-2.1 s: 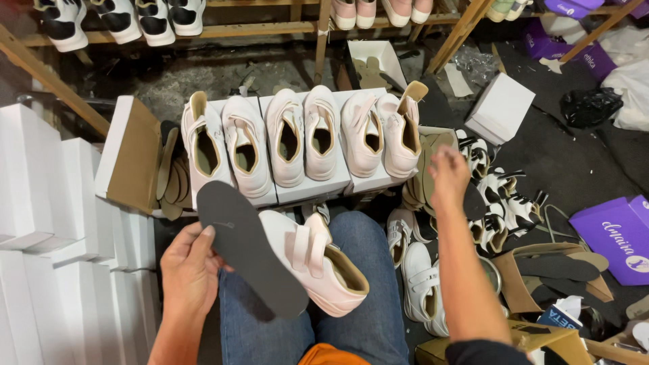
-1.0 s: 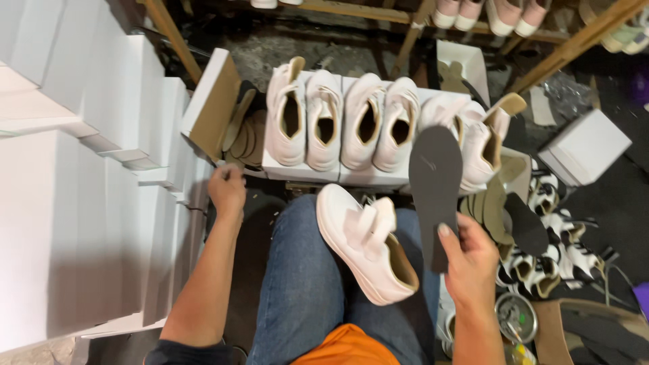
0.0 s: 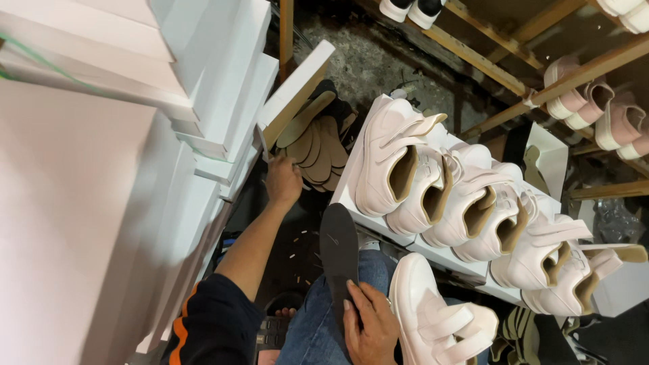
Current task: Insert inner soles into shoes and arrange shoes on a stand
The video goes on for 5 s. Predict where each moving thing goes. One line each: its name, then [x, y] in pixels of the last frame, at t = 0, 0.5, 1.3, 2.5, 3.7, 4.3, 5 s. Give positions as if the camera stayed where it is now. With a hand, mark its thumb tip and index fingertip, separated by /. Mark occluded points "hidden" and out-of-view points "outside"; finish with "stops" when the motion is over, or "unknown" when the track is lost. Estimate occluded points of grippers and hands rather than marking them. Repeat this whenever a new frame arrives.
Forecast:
black insole with tan reverse side: [340, 262] [342, 259] [344, 257] [354, 275] [587, 270] stops
tan insole: hidden hidden hidden [294, 174] outside outside outside
white velcro sneaker: [438, 319] [438, 319] [438, 319] [438, 319] [438, 319] [428, 328] [418, 341]
left hand: [293, 166]/[296, 165] [296, 167]/[291, 161] [320, 162]/[307, 158] [269, 191]/[250, 174] outside/[461, 360] [459, 340]/[479, 302] [424, 354]/[440, 348]
right hand: [349, 302]/[352, 284] [350, 300]/[352, 282] [353, 300]/[354, 284] [362, 322]/[366, 303] outside outside outside

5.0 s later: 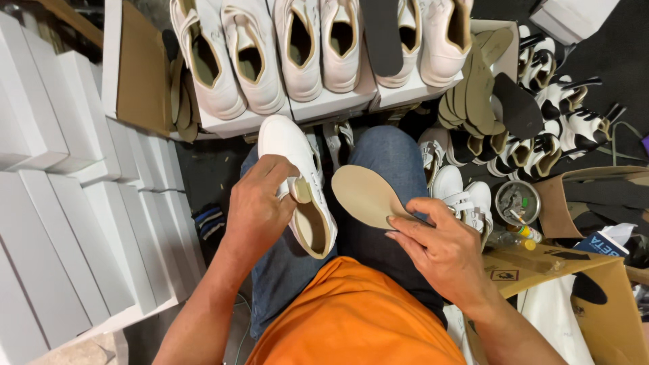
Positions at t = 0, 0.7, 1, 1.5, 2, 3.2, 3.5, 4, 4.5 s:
tan insole: [372, 200] [333, 222] [313, 207] [334, 214] hidden hidden hidden [310, 204] [301, 232]
white velcro sneaker: [296, 185] [275, 180] [270, 178] [269, 179] [265, 177] [264, 174] [262, 176] [270, 180] [266, 192]
left hand: [289, 191]/[294, 177] [286, 198]/[278, 192] [287, 194]/[281, 189] [283, 191]/[278, 183] [284, 193]/[279, 188] [275, 194]/[271, 188] [274, 194]/[268, 189] [271, 193]/[267, 190] [261, 207]/[260, 205]
right hand: [391, 230]/[393, 219] [370, 244]/[368, 257] [322, 219]/[331, 227] [350, 242]/[352, 226] [309, 202]/[312, 210] [286, 202]/[301, 203] [291, 205]/[305, 205] [332, 237]/[323, 220] [315, 239]/[318, 190]

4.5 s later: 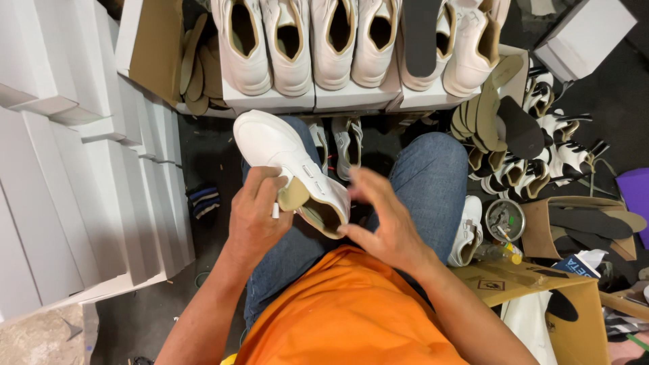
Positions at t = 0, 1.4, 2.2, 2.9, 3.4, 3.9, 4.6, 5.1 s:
white velcro sneaker: [292, 172] [295, 164] [287, 167] [213, 169] [212, 168] [207, 164] stops
white velcro sneaker: [447, 160] [447, 160] [447, 160] [447, 160] [447, 160] [447, 160] [444, 201] [403, 148]
left hand: [285, 186]/[286, 184] [332, 219]/[324, 224] [326, 227]/[321, 233] [219, 205]/[221, 209] [225, 202]/[220, 190] [221, 169]/[217, 164] [259, 178]/[260, 163] [377, 211]/[369, 159]
right hand: [337, 225]/[347, 176] [339, 200]/[327, 182] [350, 199]/[332, 185] [352, 206]/[345, 197] [369, 197]/[363, 187] [462, 219]/[459, 213] [448, 204]/[454, 199] [405, 224]/[397, 219]

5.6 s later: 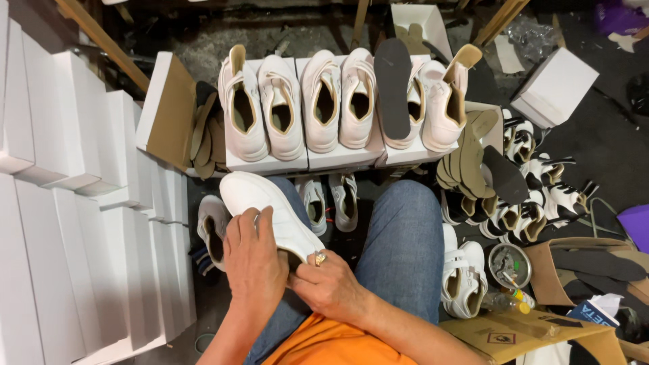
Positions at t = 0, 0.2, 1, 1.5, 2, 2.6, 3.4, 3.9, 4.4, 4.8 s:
black insole with tan reverse side: [393, 89] [393, 89] [393, 89] [393, 89] [393, 89] [427, 122] [417, 212] [419, 210] [376, 236] [323, 261]
white velcro sneaker: [274, 219] [271, 220] [257, 222] [254, 226] [257, 222] [253, 222] [258, 224] stops
left hand: [273, 254]/[267, 209] [269, 241]/[260, 215] [253, 236]/[252, 233] [258, 240]/[247, 253] [251, 243]/[266, 221] [250, 243]/[273, 213] [253, 247]/[275, 216] [255, 250]/[279, 215] [266, 251]/[288, 212] [271, 251]/[291, 211]
right hand: [288, 273]/[301, 283] [289, 272]/[292, 273] [284, 272]/[287, 271] [286, 271]/[288, 257] [356, 161]/[361, 143] [465, 154]/[463, 139] [421, 242]/[429, 222] [421, 239]/[434, 224] [395, 272]/[389, 254] [347, 283]/[353, 293]

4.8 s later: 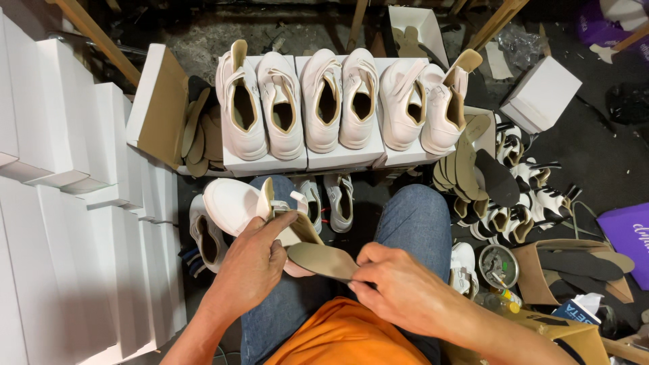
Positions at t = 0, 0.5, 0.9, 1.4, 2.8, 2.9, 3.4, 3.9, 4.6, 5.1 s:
black insole with tan reverse side: [327, 263] [291, 232] [291, 236] [290, 243] [282, 248] [287, 246] hidden hidden hidden hidden
left hand: [272, 252]/[293, 212] [271, 251]/[290, 210] [269, 247]/[290, 210] [261, 247]/[286, 211] [263, 252]/[280, 227] [285, 263]/[282, 254] [302, 272]/[301, 273] [294, 276]/[294, 279] [307, 281]/[295, 273] [288, 283]/[262, 289]
right hand: [351, 285]/[357, 295] [285, 252]/[301, 249] [280, 253]/[291, 245] [304, 264]/[308, 259] [305, 266]/[299, 237] [308, 274]/[310, 226] [307, 270]/[306, 236] [306, 273]/[303, 244] [304, 274]/[303, 243] [329, 261]/[319, 247]

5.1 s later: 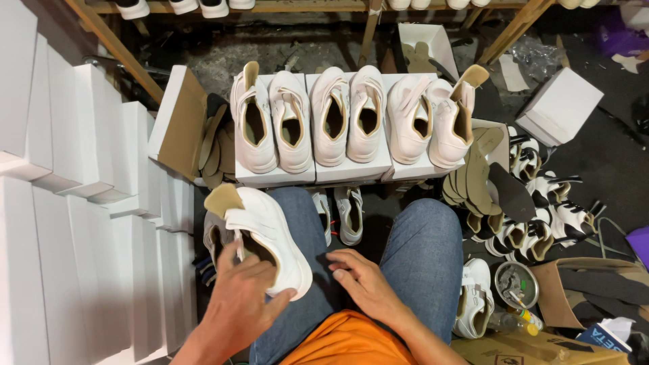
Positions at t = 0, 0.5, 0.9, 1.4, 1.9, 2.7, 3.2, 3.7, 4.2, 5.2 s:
white velcro sneaker: [262, 239] [224, 244] [229, 233] [246, 232] [244, 228] [246, 226] [248, 229] [249, 232] [251, 231] [249, 239]
left hand: [294, 292]/[269, 297] [256, 281]/[238, 292] [254, 260]/[238, 266] [245, 265]/[252, 264] [243, 268]/[246, 259] [238, 223]/[244, 211] [238, 227]/[244, 226] [242, 235]/[245, 224] [249, 241]/[248, 228] [240, 250]/[240, 250]
right hand: [336, 271]/[326, 257] [349, 273]/[344, 262] [348, 277]/[345, 263] [343, 280]/[340, 262] stops

